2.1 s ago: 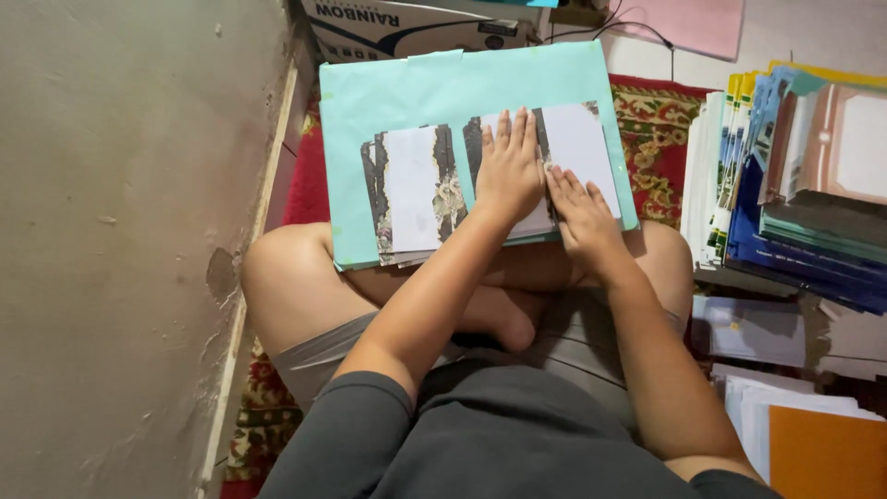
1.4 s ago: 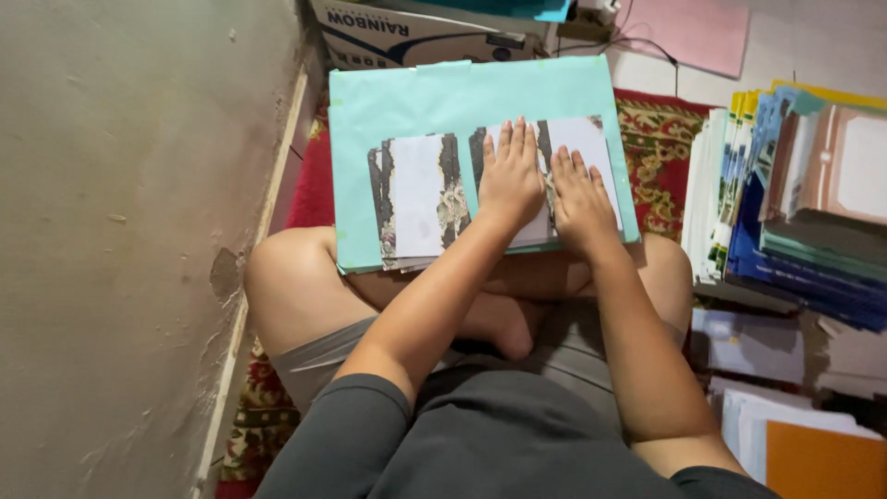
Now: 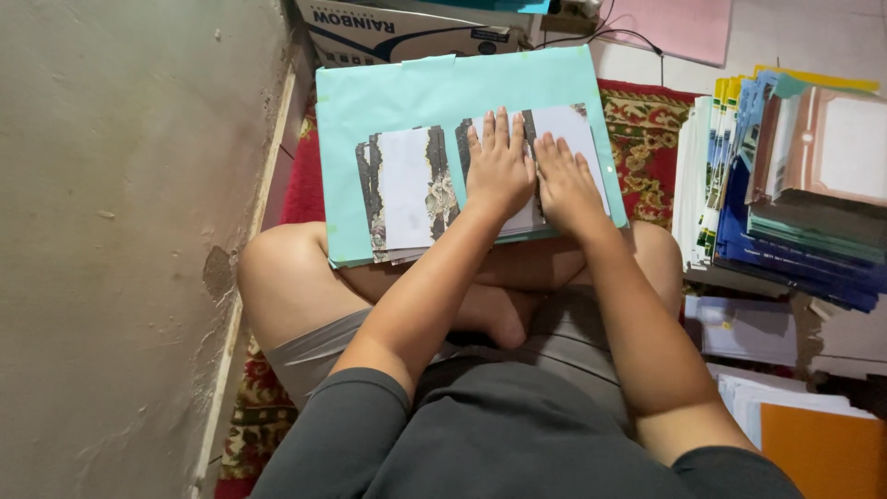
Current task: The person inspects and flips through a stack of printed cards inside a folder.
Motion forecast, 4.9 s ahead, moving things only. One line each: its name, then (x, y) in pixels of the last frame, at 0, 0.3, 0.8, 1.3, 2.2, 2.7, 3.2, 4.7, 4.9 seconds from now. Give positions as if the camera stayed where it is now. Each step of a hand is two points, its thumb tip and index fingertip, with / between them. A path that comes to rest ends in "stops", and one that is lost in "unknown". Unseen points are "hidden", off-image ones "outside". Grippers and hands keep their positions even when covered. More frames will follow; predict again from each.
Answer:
right hand: (540, 178)/(536, 143) (533, 159)/(530, 127) (537, 207)/(544, 168) (530, 154)/(533, 119) (534, 158)/(532, 125) (538, 176)/(538, 139) (535, 168)/(536, 131) (538, 140)/(523, 108) (544, 173)/(531, 134)

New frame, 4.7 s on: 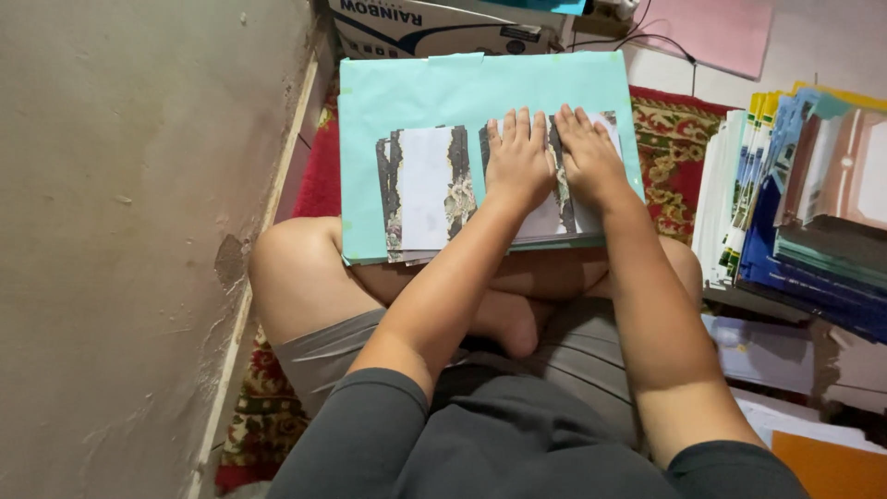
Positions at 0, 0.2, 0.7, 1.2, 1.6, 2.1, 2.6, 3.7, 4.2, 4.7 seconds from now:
white card with dark floral border: (527, 179) (528, 178) (524, 177) (533, 179) (537, 178) (531, 175) (460, 147) (430, 183) stops
white card with dark floral border: hidden hidden hidden hidden hidden hidden (532, 167) (555, 171) (557, 169) (550, 164)
left hand: (545, 151)/(539, 114) (547, 151)/(537, 114) (551, 162)/(528, 123) (571, 221)/(574, 198) (564, 248)/(577, 199) (552, 234)/(570, 189) (470, 211)/(514, 181) (572, 192)/(566, 143) (570, 187)/(562, 151) (575, 152)/(565, 148)
right hand: (566, 147)/(554, 112) (571, 181)/(560, 140) (567, 164)/(555, 127) (590, 145)/(583, 113) (586, 146)/(580, 115) (594, 122)/(587, 110) (590, 124)/(585, 113) (591, 160)/(607, 139) (615, 183)/(624, 159) (578, 193)/(577, 168)

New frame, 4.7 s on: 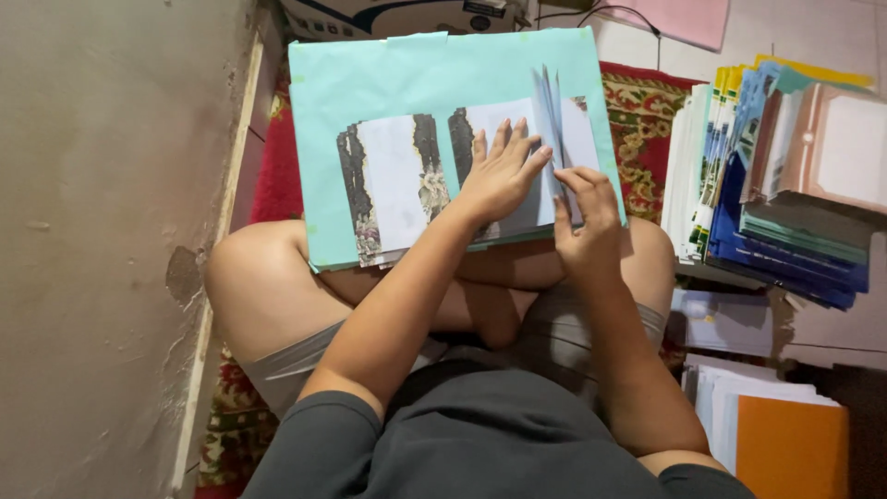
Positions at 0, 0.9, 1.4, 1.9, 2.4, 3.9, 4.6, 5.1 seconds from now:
white card with dark floral border: (527, 166) (503, 169) stops
left hand: (551, 151)/(539, 143) (534, 177)/(540, 133) (536, 172)/(530, 122) (529, 169)/(518, 118) (525, 163)/(511, 117) (536, 145)/(531, 101) (521, 144)/(507, 105) (518, 143)/(506, 104)
right hand: (556, 196)/(555, 170) (548, 208)/(539, 184) (553, 204)/(542, 170) (539, 155)/(525, 108) (541, 165)/(523, 125) (554, 220)/(547, 171) (546, 194)/(536, 156) (537, 142)/(522, 105)

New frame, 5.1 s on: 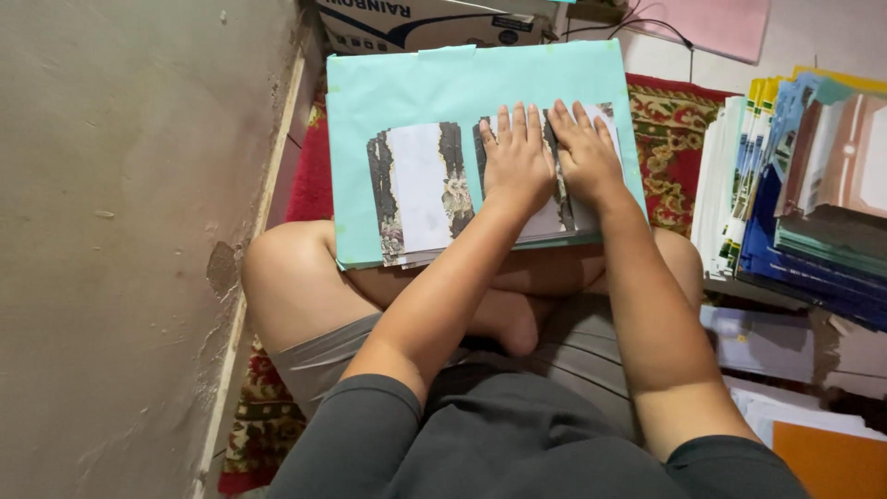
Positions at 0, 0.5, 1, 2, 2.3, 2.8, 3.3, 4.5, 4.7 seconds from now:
left hand: (543, 147)/(531, 109) (546, 149)/(533, 107) (541, 150)/(530, 111) (544, 150)/(533, 112) (545, 151)/(534, 111) (546, 150)/(532, 108) (543, 151)/(534, 110) (560, 179)/(572, 147) (569, 221)/(584, 197)
right hand: (562, 147)/(548, 111) (580, 224)/(559, 176) (559, 155)/(549, 115) (560, 158)/(549, 121) (570, 232)/(560, 184) (557, 152)/(551, 112) (567, 207)/(562, 164) (583, 174)/(570, 138) (585, 177)/(567, 148)

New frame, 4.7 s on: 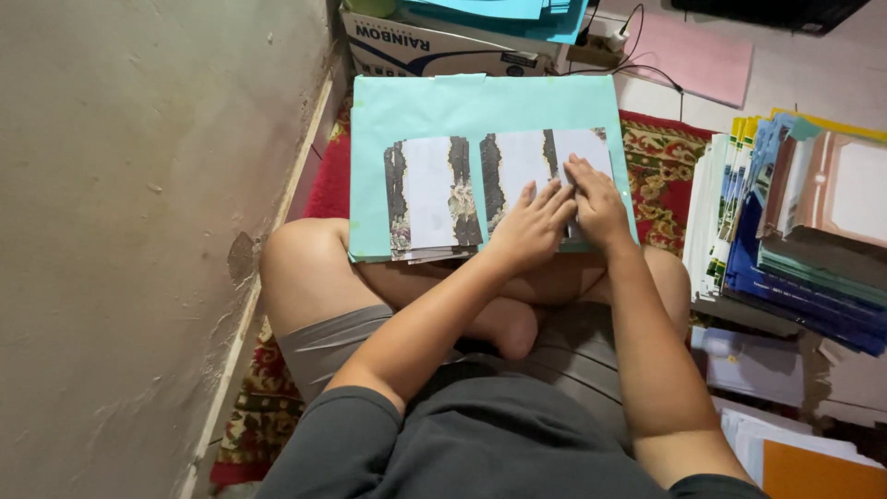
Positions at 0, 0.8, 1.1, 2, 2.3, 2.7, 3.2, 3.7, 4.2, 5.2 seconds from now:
white card with dark floral border: (525, 187) (512, 177) (436, 175) (429, 187) stops
white card with dark floral border: hidden (547, 178) (547, 178) (546, 171) (537, 168) (533, 170) (519, 169) (517, 173) (518, 176) (517, 180)
left hand: (563, 228)/(577, 206) (529, 207)/(551, 166) (480, 206)/(486, 199) (557, 200)/(558, 158) (570, 174)/(560, 156) (570, 182)/(553, 154) (538, 175)/(519, 127) (549, 162)/(548, 126) (545, 162)/(534, 127) (541, 167)/(535, 132)
right hand: (579, 191)/(562, 163) (583, 188)/(564, 166) (580, 192)/(568, 167) (595, 197)/(617, 181) (575, 207)/(583, 184) (582, 208)/(608, 170) (559, 214)/(551, 188) (569, 221)/(560, 180) (557, 182)/(554, 146) (566, 225)/(548, 183)

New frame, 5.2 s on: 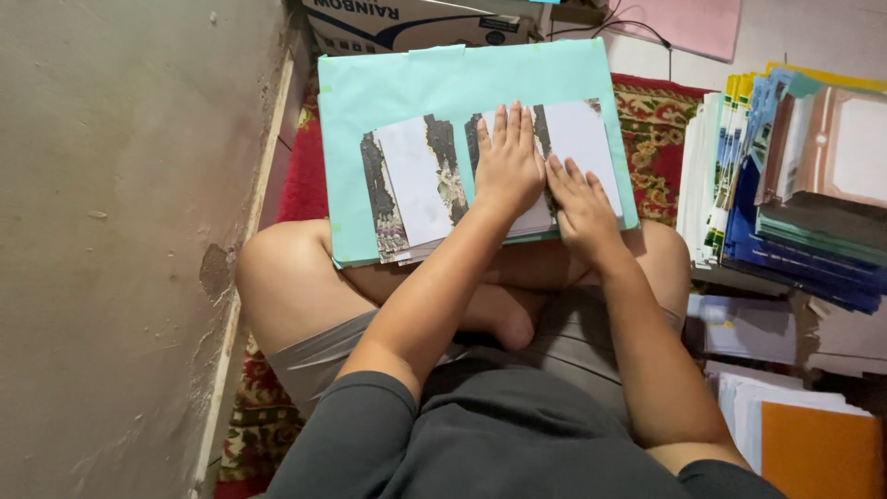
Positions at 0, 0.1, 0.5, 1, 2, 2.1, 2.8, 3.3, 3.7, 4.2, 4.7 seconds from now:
left hand: (535, 150)/(526, 111) (535, 151)/(526, 110) (535, 151)/(524, 110) (546, 142)/(545, 101) (540, 141)/(524, 101) (539, 139)/(523, 100) (538, 142)/(523, 103) (535, 143)/(522, 105) (543, 147)/(540, 105) (534, 142)/(520, 104) (533, 145)/(519, 105)
right hand: (564, 211)/(543, 167) (566, 217)/(544, 173) (554, 143)/(530, 102) (567, 213)/(558, 167) (566, 215)/(554, 171) (564, 200)/(553, 159) (567, 218)/(556, 174) (551, 149)/(540, 107) (570, 220)/(558, 173) (547, 149)/(528, 108) (566, 214)/(543, 167)

